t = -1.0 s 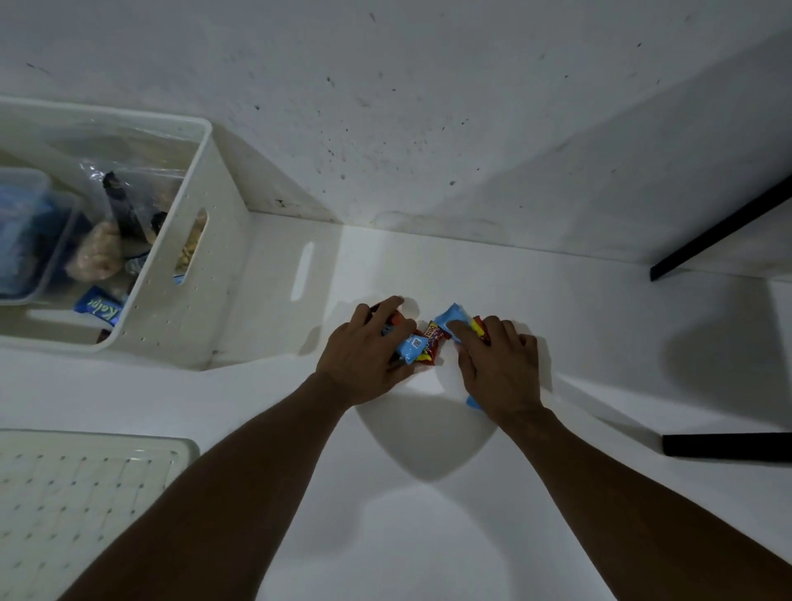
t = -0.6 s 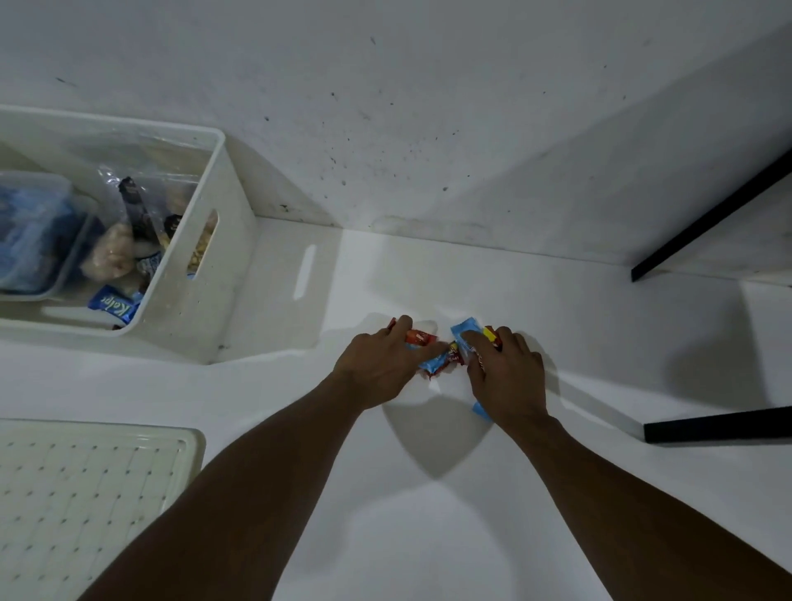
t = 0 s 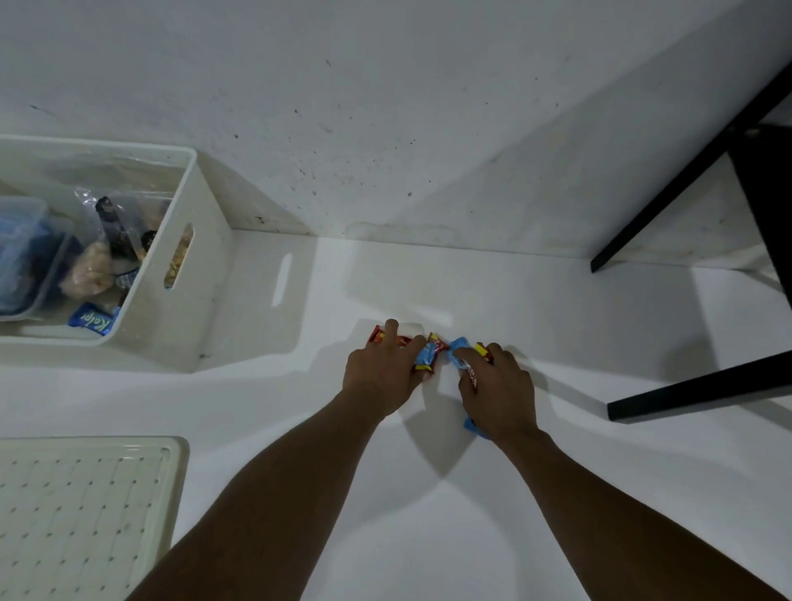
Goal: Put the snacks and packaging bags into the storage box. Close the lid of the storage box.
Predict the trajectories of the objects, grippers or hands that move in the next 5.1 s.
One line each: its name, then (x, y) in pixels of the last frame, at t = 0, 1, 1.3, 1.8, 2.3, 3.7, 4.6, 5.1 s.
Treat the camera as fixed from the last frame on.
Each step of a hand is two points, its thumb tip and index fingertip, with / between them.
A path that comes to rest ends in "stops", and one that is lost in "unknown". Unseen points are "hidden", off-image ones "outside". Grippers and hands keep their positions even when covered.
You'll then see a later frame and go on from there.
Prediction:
bunch of blue and red snack packets: (415, 349) (113, 219) (10, 242) (16, 318) hidden hidden hidden hidden
bunch of blue, yellow and red snack packets: (470, 361) (214, 229) (50, 230) (56, 256) hidden hidden hidden hidden
white perforated storage box lid: (77, 515) (77, 515) (77, 515) (77, 515) (77, 515) (2, 537) (51, 248) (53, 239)
left hand: (425, 369)/(419, 335) (122, 242)/(111, 205) (17, 264)/(19, 223) (31, 277)/(63, 247) outside outside outside outside
right hand: (467, 376)/(462, 353) (205, 236)/(188, 211) (42, 240)/(21, 210) (41, 235)/(44, 221) outside outside/(59, 563) (77, 251)/(114, 231) (65, 263)/(108, 228)

